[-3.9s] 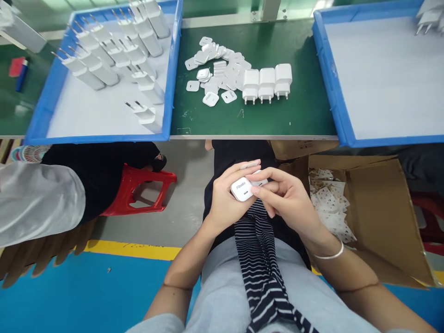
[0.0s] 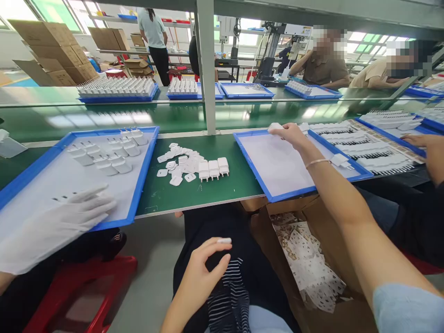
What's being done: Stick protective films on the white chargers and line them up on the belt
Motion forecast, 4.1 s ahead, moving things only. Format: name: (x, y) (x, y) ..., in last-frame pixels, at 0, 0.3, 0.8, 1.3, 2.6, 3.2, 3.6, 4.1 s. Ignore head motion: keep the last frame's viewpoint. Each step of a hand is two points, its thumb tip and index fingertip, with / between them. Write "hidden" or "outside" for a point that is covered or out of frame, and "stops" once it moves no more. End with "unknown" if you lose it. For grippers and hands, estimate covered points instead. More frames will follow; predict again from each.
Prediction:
pair of white chargers: hidden (249, 193) (223, 231) (225, 233) (208, 247) (210, 259) (216, 251) (220, 251)
white square cover film: (224, 240) (217, 202) (214, 213) (211, 215) (215, 225) (220, 232) (232, 226) (226, 240)
left hand: (229, 252)/(233, 245) (241, 233)/(223, 201) (237, 232)/(225, 209) (244, 241)/(220, 209) (216, 251)/(223, 228) (209, 257)/(224, 240) (232, 256)/(226, 232) (231, 249)/(222, 229)

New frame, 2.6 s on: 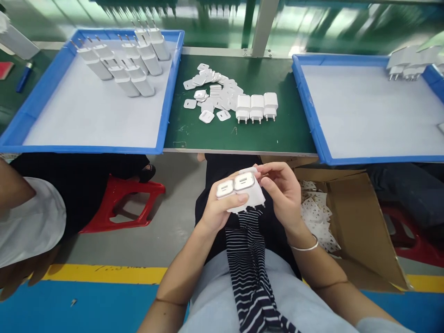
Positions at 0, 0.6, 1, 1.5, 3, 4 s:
pair of white chargers: (239, 191) (238, 202) (244, 196) (248, 197) (251, 199) (246, 197)
white square cover film: (250, 170) (251, 179) (265, 176) (258, 188) (258, 191) (255, 191)
left hand: (251, 197)/(257, 176) (239, 200)/(256, 188) (260, 204)/(258, 181) (259, 198)/(255, 176) (259, 200)/(260, 181) (263, 200)/(261, 181)
right hand: (261, 180)/(261, 172) (256, 181)/(260, 179) (269, 181)/(271, 164) (258, 195)/(261, 182) (255, 193)/(261, 187) (269, 182)/(258, 185)

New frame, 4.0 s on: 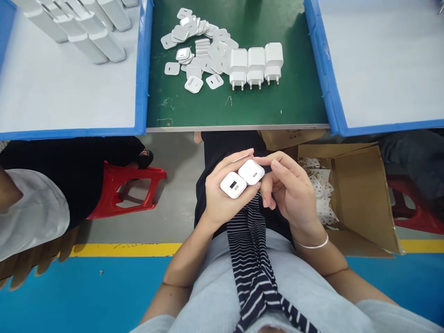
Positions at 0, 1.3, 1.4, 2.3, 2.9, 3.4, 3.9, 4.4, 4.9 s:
pair of white chargers: (242, 179) (214, 175) (161, 156) (188, 175) (206, 189) (209, 187) (212, 186) (216, 183) (216, 183)
white square cover film: (252, 172) (225, 166) (175, 143) (204, 163) hidden hidden hidden (225, 168) (228, 171)
white square cover film: hidden hidden hidden (233, 130) (207, 187) (209, 187) stops
left hand: (261, 182)/(259, 161) (235, 177)/(231, 152) (196, 158)/(180, 128) (216, 183)/(208, 148) (231, 182)/(233, 160) (232, 181)/(234, 169) (230, 181)/(233, 174) (232, 182)/(234, 172) (237, 183)/(238, 163)
right hand: (268, 161)/(256, 166) (270, 151)/(265, 153) (261, 157)/(256, 160) (233, 127)/(226, 131) (204, 186)/(199, 181) (201, 189)/(201, 180) (208, 186)/(204, 177) (206, 192)/(224, 171) (212, 171)/(230, 168)

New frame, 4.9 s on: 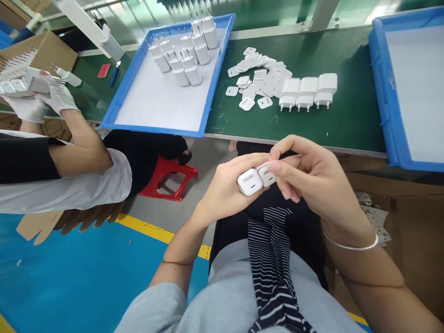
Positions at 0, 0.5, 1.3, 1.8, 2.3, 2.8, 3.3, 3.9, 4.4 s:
pair of white chargers: (258, 179) (257, 183) (175, 99) (171, 102) (167, 105) (163, 107) (163, 107) (163, 107) hidden
pair of white chargers: (317, 90) (317, 90) (317, 90) (317, 90) (317, 90) (319, 87) (305, 136) (310, 144) (273, 184)
white square cover film: (267, 174) (264, 173) (182, 96) hidden hidden hidden hidden hidden hidden
white square cover film: (250, 182) (251, 187) (169, 102) hidden hidden hidden hidden hidden hidden
left hand: (273, 185)/(278, 168) (274, 190)/(275, 168) (195, 116)/(185, 101) unknown
right hand: (259, 168)/(273, 169) (250, 180)/(262, 166) (282, 175)/(280, 165) (279, 186)/(275, 185) (305, 102)/(327, 80) (308, 96)/(346, 55) (287, 157)/(369, 116) (301, 163)/(331, 130) (298, 196)/(264, 162)

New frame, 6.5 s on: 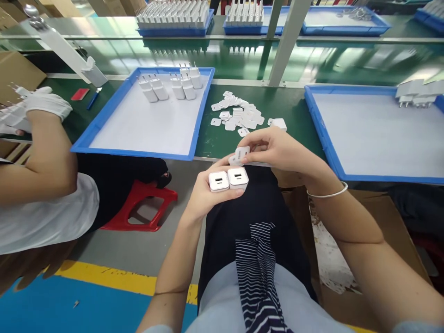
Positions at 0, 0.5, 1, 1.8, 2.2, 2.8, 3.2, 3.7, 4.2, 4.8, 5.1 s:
pair of white chargers: (228, 179) (244, 188) (251, 194) (254, 195) (254, 196) (252, 196) (248, 192) (250, 194) stops
white square cover film: (242, 154) (272, 157) (269, 184) (263, 186) (261, 187) (261, 192) (257, 188) hidden hidden hidden hidden
white square cover film: (234, 160) (243, 164) (246, 168) (252, 172) (252, 173) (255, 173) (272, 167) (252, 193) stops
left hand: (245, 193)/(242, 170) (262, 193)/(259, 171) (260, 193)/(262, 173) (259, 193)/(265, 175) (259, 193)/(265, 176) (268, 206)/(266, 183) (264, 202)/(261, 181) (259, 194)/(264, 179) stops
right hand: (240, 159)/(238, 158) (269, 161)/(265, 149) (269, 184)/(266, 172) (262, 188)/(263, 175) (260, 188)/(265, 178) (258, 171)/(261, 171) (272, 163)/(273, 167) (253, 187)/(249, 184) (249, 191)/(247, 188) (249, 192)/(263, 182) (250, 191)/(265, 182)

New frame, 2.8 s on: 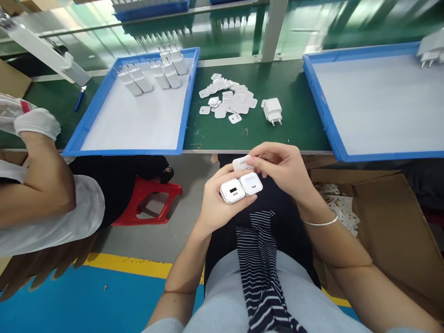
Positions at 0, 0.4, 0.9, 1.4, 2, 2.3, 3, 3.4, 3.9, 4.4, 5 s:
white square cover film: (243, 164) (261, 155) (239, 186) (239, 188) (241, 187) (242, 188) (238, 187) (232, 188) (231, 197) (232, 198) (236, 196)
left hand: (258, 197)/(256, 173) (255, 193)/(251, 172) (250, 185)/(254, 169) (250, 184)/(254, 172) (252, 184)/(255, 169) (253, 185)/(256, 169) (254, 183)/(255, 169) (255, 187)/(252, 168) (256, 194)/(255, 172) (257, 193)/(258, 172) (271, 201)/(268, 172)
right hand: (245, 161)/(250, 161) (261, 151)/(263, 156) (240, 179)/(236, 176) (237, 184)/(234, 180) (235, 185)/(252, 173) (237, 183)/(255, 173) (236, 182)/(252, 175) (237, 194)/(250, 178) (240, 205)/(256, 186) (241, 200)/(262, 185) (306, 185)/(309, 187)

